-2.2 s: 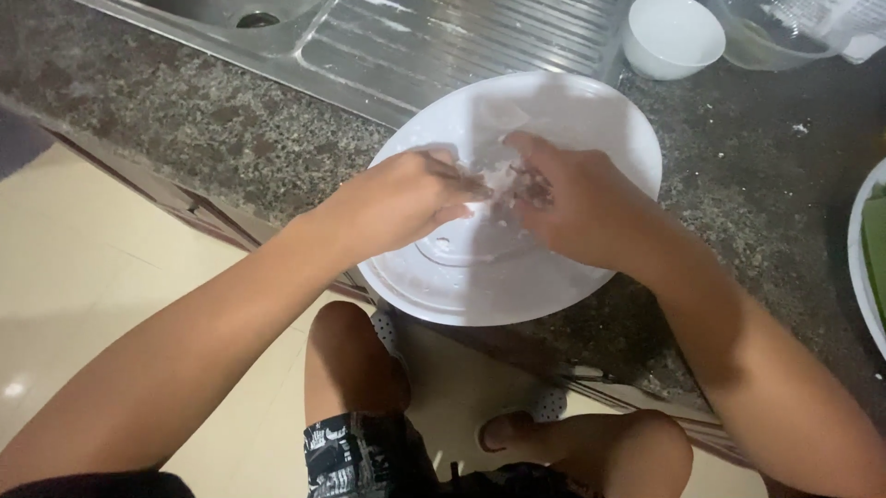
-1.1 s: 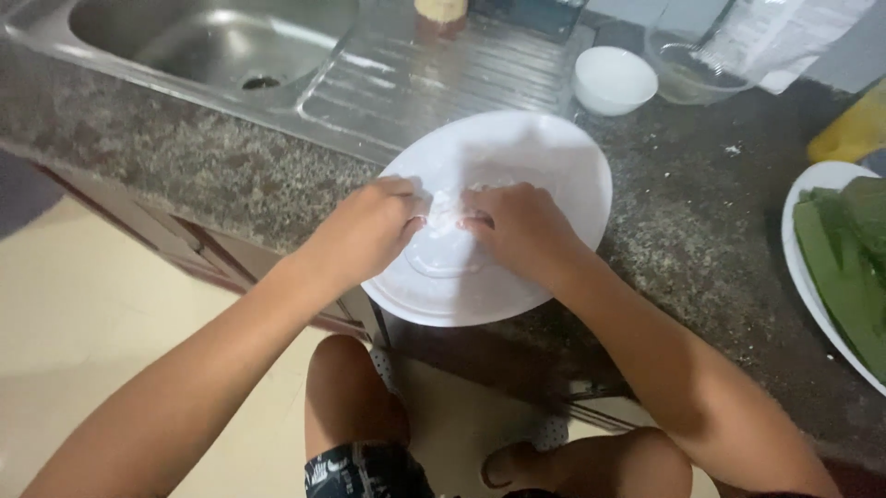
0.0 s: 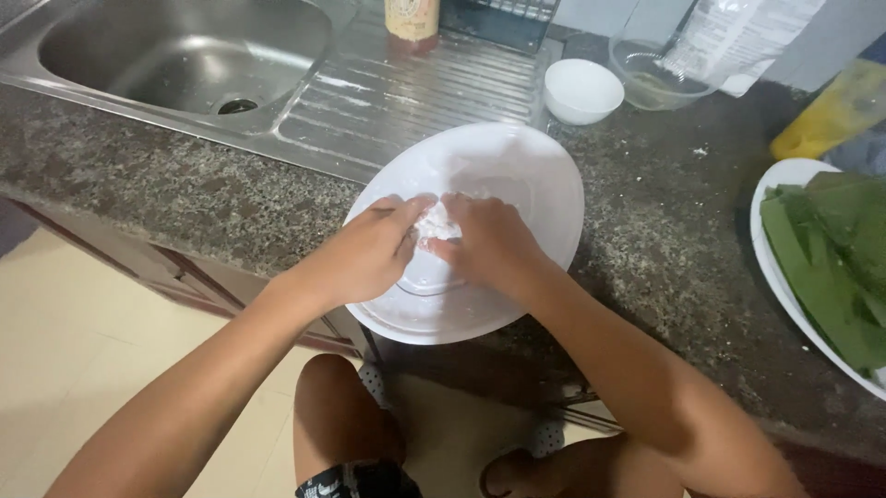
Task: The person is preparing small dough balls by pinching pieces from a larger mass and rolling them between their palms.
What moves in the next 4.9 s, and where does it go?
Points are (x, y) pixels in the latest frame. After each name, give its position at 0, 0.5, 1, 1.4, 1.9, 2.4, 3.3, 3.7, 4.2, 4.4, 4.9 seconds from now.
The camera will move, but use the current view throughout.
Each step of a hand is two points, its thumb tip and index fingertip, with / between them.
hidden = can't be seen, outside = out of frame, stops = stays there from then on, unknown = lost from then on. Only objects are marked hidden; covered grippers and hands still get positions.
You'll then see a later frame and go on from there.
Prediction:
white dough lump: (436, 224) (438, 221) (446, 219) (463, 217) (487, 219) (477, 225) (503, 203) (496, 228) (497, 233) (491, 232) (594, 248)
left hand: (411, 234)/(428, 203) (417, 233)/(440, 203) (441, 244)/(439, 203) (458, 243)/(447, 201) (445, 215)/(450, 204) (472, 210)/(482, 205) (459, 204)/(463, 202) (479, 223)/(485, 211) (460, 215)/(468, 209) (473, 246)/(458, 228) (593, 227)/(578, 235)
right hand: (428, 240)/(445, 202) (438, 234)/(441, 206) (460, 215)/(456, 192) (490, 218)/(471, 190) (523, 209)/(504, 196) (478, 244)/(479, 206) (508, 213)/(500, 187) (509, 238)/(489, 199) (493, 264)/(483, 202) (492, 255)/(483, 207) (572, 266)/(585, 228)

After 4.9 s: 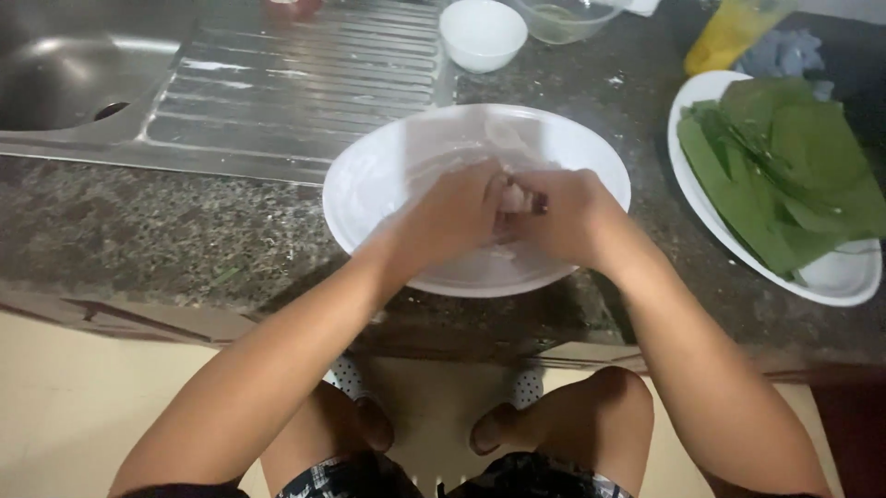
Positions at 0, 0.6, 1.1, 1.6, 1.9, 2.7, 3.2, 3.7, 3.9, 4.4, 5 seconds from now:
white dough lump: (515, 201) (520, 206) (523, 200) (518, 196) (529, 176) (515, 232) (516, 177) (522, 183) (515, 179) (502, 178) (502, 176)
large white oval plate: (476, 199) (476, 199) (476, 199) (476, 199) (476, 199) (476, 199) (476, 199) (476, 199) (476, 199) (490, 213) (495, 214)
left hand: (505, 179)/(497, 190) (481, 166)/(492, 155) (504, 169)/(512, 173) (495, 198)/(488, 195) (495, 176)/(492, 181) (496, 176)/(489, 204) (479, 171)/(460, 193) (481, 171)/(483, 191) (495, 166)/(495, 197) (472, 150)/(476, 172) (485, 146)/(487, 168)
right hand: (495, 223)/(504, 181) (505, 239)/(504, 173) (515, 223)/(507, 172) (520, 209)/(507, 174) (535, 185)/(528, 149) (519, 251)/(495, 221) (529, 191)/(522, 153) (528, 215)/(532, 192) (503, 221)/(532, 163) (482, 213)/(519, 145) (477, 189)/(495, 155)

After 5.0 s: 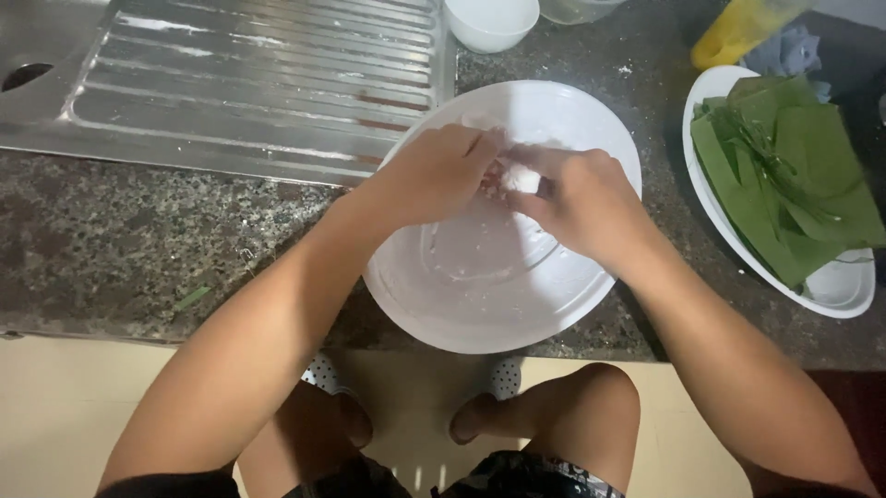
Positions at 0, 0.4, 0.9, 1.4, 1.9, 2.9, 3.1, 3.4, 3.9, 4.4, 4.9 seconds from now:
white dough lump: (518, 178) (514, 174) (542, 166) (573, 205) (562, 201) (545, 203) (542, 202) (536, 201) (535, 204) (531, 200) (494, 214)
left hand: (499, 143)/(495, 165) (500, 135)/(498, 166) (491, 162)/(497, 161) (553, 193)/(544, 145) (544, 232)/(523, 189) (536, 183)/(526, 194) (524, 190)/(526, 192) (509, 194)/(515, 181) (508, 200)/(495, 199) (515, 165)/(492, 183) (488, 145)/(482, 172)
right hand: (488, 192)/(507, 152) (508, 181)/(508, 155) (545, 175)/(536, 153) (590, 233)/(563, 168) (562, 230)/(540, 187) (537, 224)/(529, 170) (534, 224)/(524, 172) (552, 214)/(553, 174) (530, 234)/(509, 167) (522, 226)/(509, 174) (492, 222)/(490, 207)

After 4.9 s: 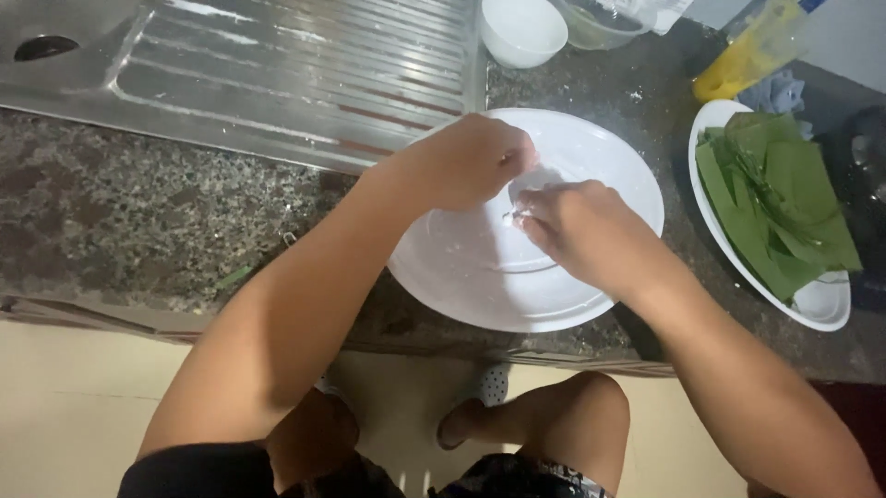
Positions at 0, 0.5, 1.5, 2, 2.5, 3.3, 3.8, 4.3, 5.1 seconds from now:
white dough lump: (523, 216) (565, 207) (582, 179) (582, 165) (558, 136) (572, 141) (576, 162) (568, 164) (559, 115)
large white oval plate: (523, 220) (557, 201) stops
left hand: (522, 151)/(510, 177) (518, 220)/(510, 208) (572, 159)/(569, 134) (585, 144)/(569, 131) (586, 166)/(547, 104) (573, 182)/(567, 115) (600, 194)/(617, 99) (565, 161)/(570, 135) (606, 73)/(596, 108)
right hand: (520, 224)/(515, 210) (550, 212)/(544, 193) (601, 168)/(579, 140) (592, 160)/(572, 148) (569, 135)/(555, 132) (568, 145)/(552, 134) (586, 129)/(591, 155) (679, 91)/(586, 145) (705, 120)/(659, 52)

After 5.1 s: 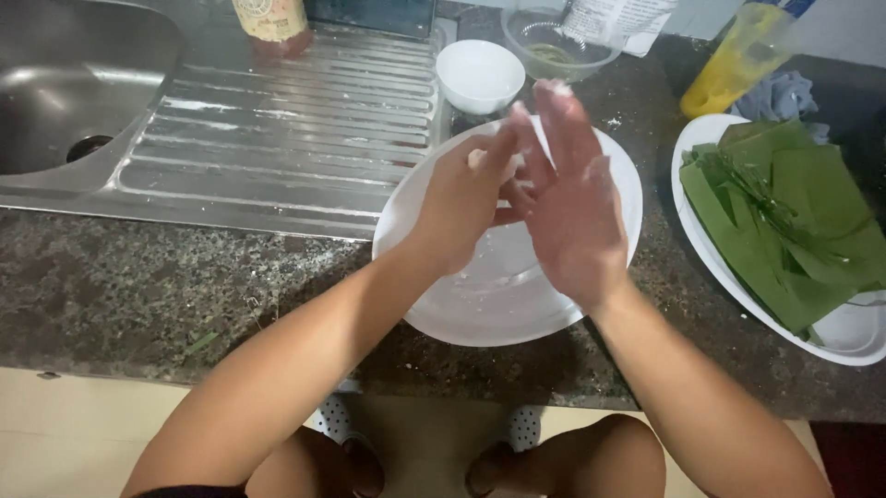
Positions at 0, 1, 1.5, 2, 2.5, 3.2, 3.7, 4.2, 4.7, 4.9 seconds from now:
white dough lump: (485, 163) (494, 185) (499, 179) (504, 173) (509, 167) (489, 189) (488, 187) (487, 185) (480, 208) (487, 200)
small white plastic spoon: hidden hidden hidden (558, 184) (558, 184) (558, 184) (541, 193) (556, 159) (544, 174) (544, 174)
left hand: (515, 122)/(526, 151) (496, 118)/(531, 173) (497, 145)/(500, 200) (518, 152)/(489, 212) (532, 123)/(539, 143) (524, 139)/(502, 196) (503, 128)/(479, 193) (516, 157)/(519, 176) (516, 171)/(519, 194) (503, 122)/(483, 192)
right hand: (606, 160)/(565, 95) (555, 176)/(522, 125) (490, 246)/(495, 201) (577, 215)/(588, 230) (623, 187)/(613, 176) (595, 194)/(585, 184) (568, 216)/(589, 209) (604, 185)/(604, 187) (631, 121)/(615, 113) (709, 100)/(631, 75)

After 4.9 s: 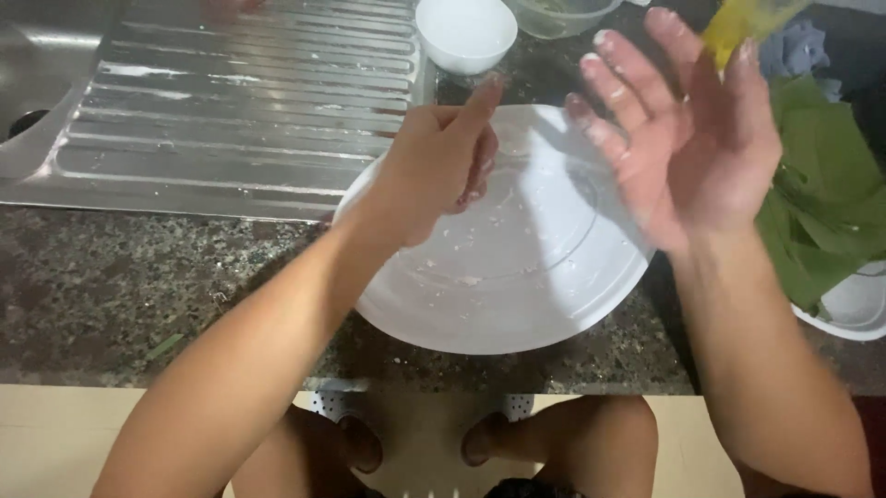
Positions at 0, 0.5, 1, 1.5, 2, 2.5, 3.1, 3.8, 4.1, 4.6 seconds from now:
white dough lump: (480, 176) (502, 150) (494, 149) (493, 154) (472, 172) (555, 145) (556, 179) (504, 153) (473, 137) (488, 111)
left hand: (498, 83)/(477, 167) (562, 143)/(536, 141) (532, 122)/(538, 168) (536, 126)/(536, 173) (496, 75)/(477, 155) (576, 79)/(596, 120) (573, 185)/(604, 84) (476, 59)/(535, 89) (472, 46)/(496, 154) (501, 72)/(519, 84)
right hand: (746, 50)/(650, 22) (735, 77)/(632, 26) (709, 94)/(625, 35) (702, 105)/(624, 45) (585, 136)/(585, 55) (606, 94)/(550, 113) (564, 131)/(540, 147) (507, 203)/(494, 73) (563, 258)/(532, 198) (485, 322)/(468, 294)

